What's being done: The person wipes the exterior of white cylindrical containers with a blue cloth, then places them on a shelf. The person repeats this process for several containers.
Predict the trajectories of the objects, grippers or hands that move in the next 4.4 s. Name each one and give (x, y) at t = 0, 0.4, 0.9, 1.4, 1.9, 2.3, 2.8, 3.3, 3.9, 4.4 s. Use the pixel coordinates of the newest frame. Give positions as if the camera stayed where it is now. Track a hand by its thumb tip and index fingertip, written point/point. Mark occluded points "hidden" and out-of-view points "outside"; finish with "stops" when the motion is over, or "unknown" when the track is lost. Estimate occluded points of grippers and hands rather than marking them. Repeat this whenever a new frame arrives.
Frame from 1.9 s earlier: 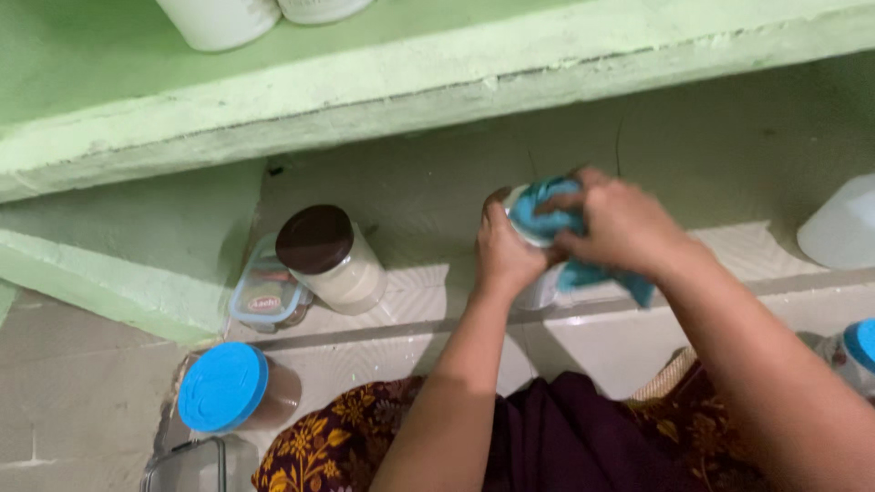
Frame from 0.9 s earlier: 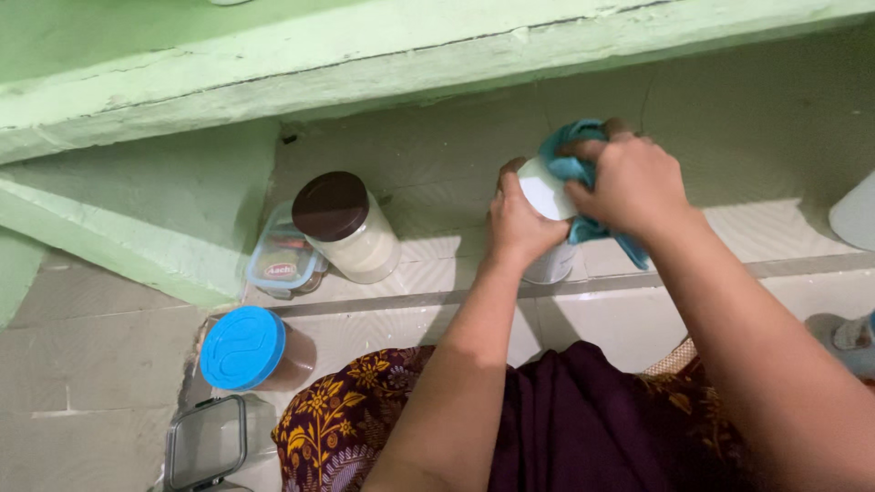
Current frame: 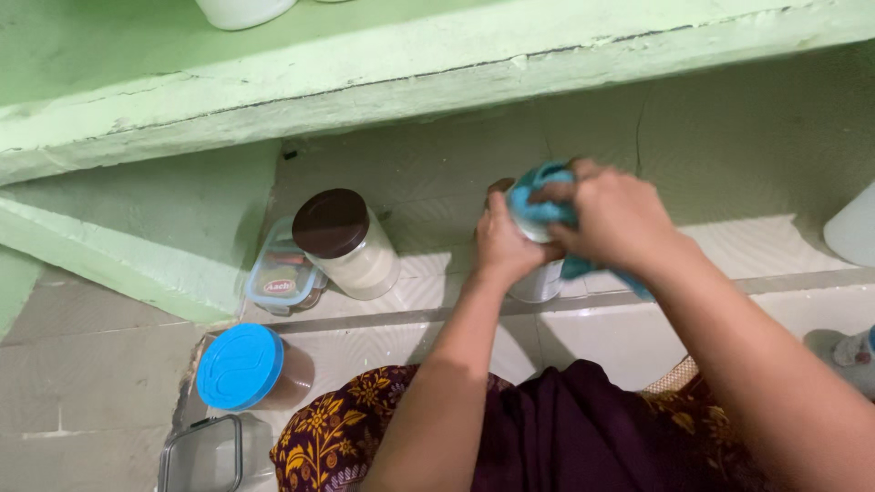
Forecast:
blue cloth: (554, 212) (551, 230) (559, 196) (533, 227) (537, 203) (568, 227) (551, 204) (568, 205) (570, 229) (570, 232)
left hand: (571, 239)/(509, 183) (567, 241)/(498, 185) (563, 233)/(497, 188) (557, 232)/(499, 194) (553, 225)/(494, 188) (564, 239)/(497, 191) (561, 237)/(495, 195) (559, 239)/(497, 195) (545, 246)/(491, 192) (527, 202)/(503, 181)
right hand: (555, 230)/(540, 196) (555, 244)/(540, 211) (548, 218)/(543, 190) (531, 232)/(507, 210) (536, 220)/(518, 196) (570, 255)/(552, 227) (544, 226)/(527, 200) (567, 223)/(556, 191) (572, 219)/(575, 185) (573, 226)/(578, 195)

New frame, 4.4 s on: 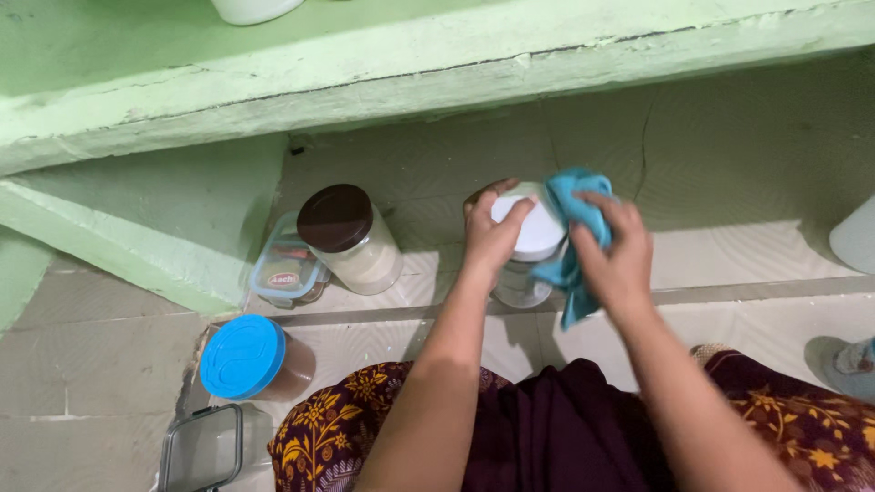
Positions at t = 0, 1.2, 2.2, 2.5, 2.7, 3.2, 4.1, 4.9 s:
blue cloth: (574, 232) (569, 254) (576, 232) (570, 237) (572, 219) (572, 227) (569, 196) (560, 198)
left hand: (533, 202)/(510, 182) (521, 191)/(510, 186) (527, 193)/(504, 182) (523, 190)/(516, 178) (526, 189)/(503, 172) (514, 187)/(499, 174) (507, 183)/(502, 180) (503, 190)/(509, 180)
right hand: (578, 227)/(583, 196) (569, 276)/(572, 240) (577, 220)/(582, 189) (574, 229)/(578, 201) (571, 194)/(573, 181) (574, 216)/(577, 188) (559, 202)/(566, 176) (557, 224)/(549, 197)

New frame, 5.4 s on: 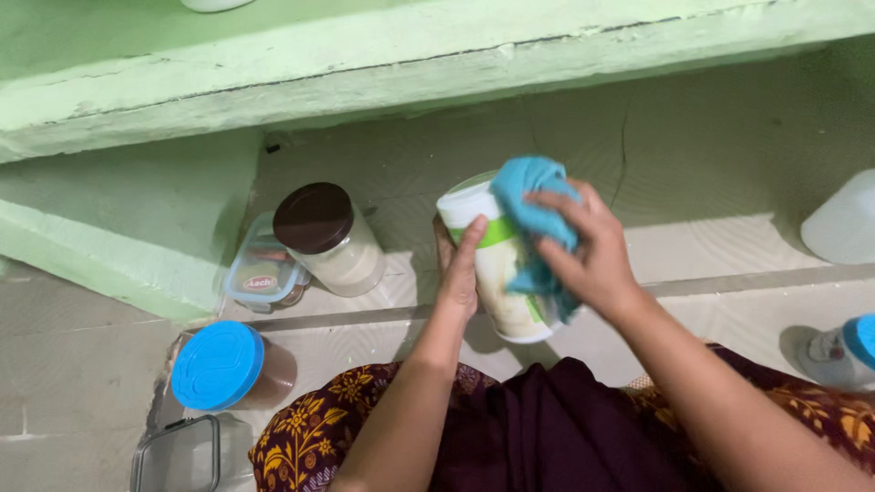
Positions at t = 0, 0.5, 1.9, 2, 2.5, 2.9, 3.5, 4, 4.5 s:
white canister with green label: (500, 260) (506, 274) (514, 271) (509, 271) (514, 271) (516, 272) (508, 271) (518, 278) (518, 275)
blue cloth: (536, 219) (528, 222) (566, 235) (548, 227) (548, 226) (555, 230) (565, 250) (562, 242) (562, 237)
left hand: (482, 221)/(455, 201) (460, 225)/(495, 215) (464, 229)/(497, 211) (467, 230)/(486, 211) (480, 233)/(494, 206) (496, 241)/(476, 207) (460, 229)/(492, 212) (480, 241)/(486, 215) (504, 248)/(493, 216)
right hand: (545, 243)/(535, 201) (542, 264)/(531, 218) (553, 222)/(548, 183) (555, 237)/(545, 193) (560, 241)/(550, 196) (562, 252)/(554, 207) (560, 256)/(553, 212) (568, 257)/(561, 214) (570, 254)/(562, 208)

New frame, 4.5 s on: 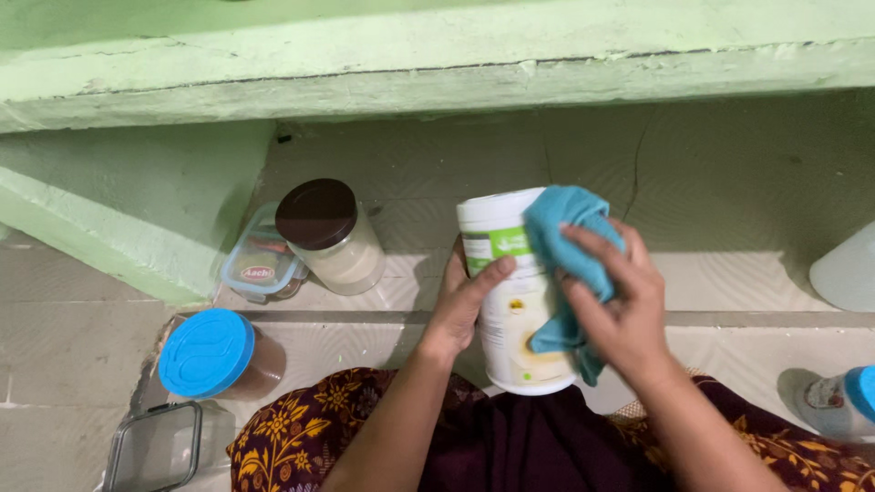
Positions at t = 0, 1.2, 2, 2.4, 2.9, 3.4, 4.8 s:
white canister with green label: (518, 292) (522, 279) (511, 263) (464, 235) (477, 235) (478, 233) (490, 233)
blue cloth: (569, 260) (577, 257) (572, 259) (564, 275) (565, 272) (546, 264) (571, 259)
left hand: (507, 265)/(497, 228) (502, 261)/(511, 234) (505, 256)/(482, 221) (436, 234)/(452, 205) (438, 232)/(478, 213) (466, 241)/(490, 216) (461, 245)/(502, 228)
right hand: (575, 277)/(572, 229) (579, 274)/(579, 229) (572, 280)/(566, 234) (554, 283)/(549, 241) (564, 287)/(562, 235) (553, 306)/(548, 256) (579, 285)/(573, 242)

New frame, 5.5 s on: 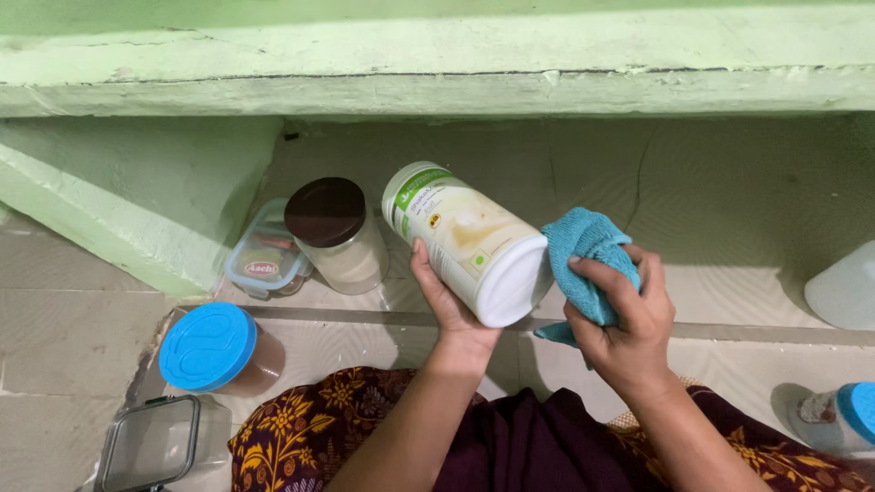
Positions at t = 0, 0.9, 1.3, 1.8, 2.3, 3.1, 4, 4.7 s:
white canister with green label: (466, 243) (476, 222) (474, 220) (478, 227) (480, 221) (511, 220) (471, 241) (482, 232)
blue cloth: (588, 262) (567, 291) (559, 293) (579, 281) (619, 289) (610, 282) (581, 282) (619, 272)
left hand: (414, 244)/(463, 215) (424, 226)/(474, 195) (422, 227)/(472, 194) (432, 230)/(475, 200) (472, 229)/(459, 209) (513, 241)/(482, 206) (439, 240)/(477, 223) (451, 230)/(484, 210)
right hand: (573, 298)/(580, 264) (543, 323)/(545, 282) (541, 330)/(540, 292) (563, 321)/(569, 277) (609, 272)/(609, 233) (586, 273)/(593, 232) (566, 303)/(573, 262) (575, 296)/(591, 251)

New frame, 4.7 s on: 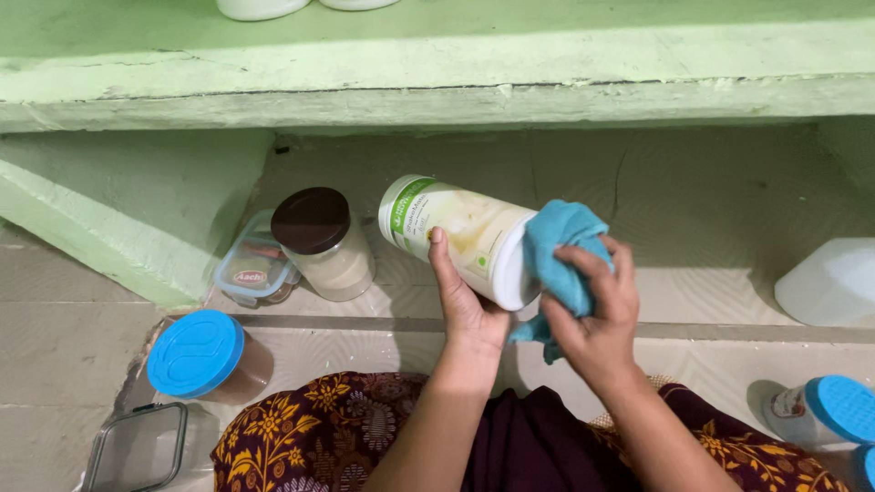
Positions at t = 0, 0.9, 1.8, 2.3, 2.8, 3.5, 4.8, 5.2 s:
white canister with green label: (461, 238) (471, 262) (659, 7) outside outside outside outside outside
blue cloth: (562, 265) (533, 340) stops
left hand: (430, 235)/(464, 217) (478, 270)/(452, 250) (720, 173)/outside outside outside outside (680, 163)/(690, 63) (855, 335)/outside
right hand: (546, 296)/(559, 252) (575, 271)/(557, 260) (631, 251)/(698, 44) (514, 14)/outside outside outside (683, 143)/(687, 88) outside/(864, 274)

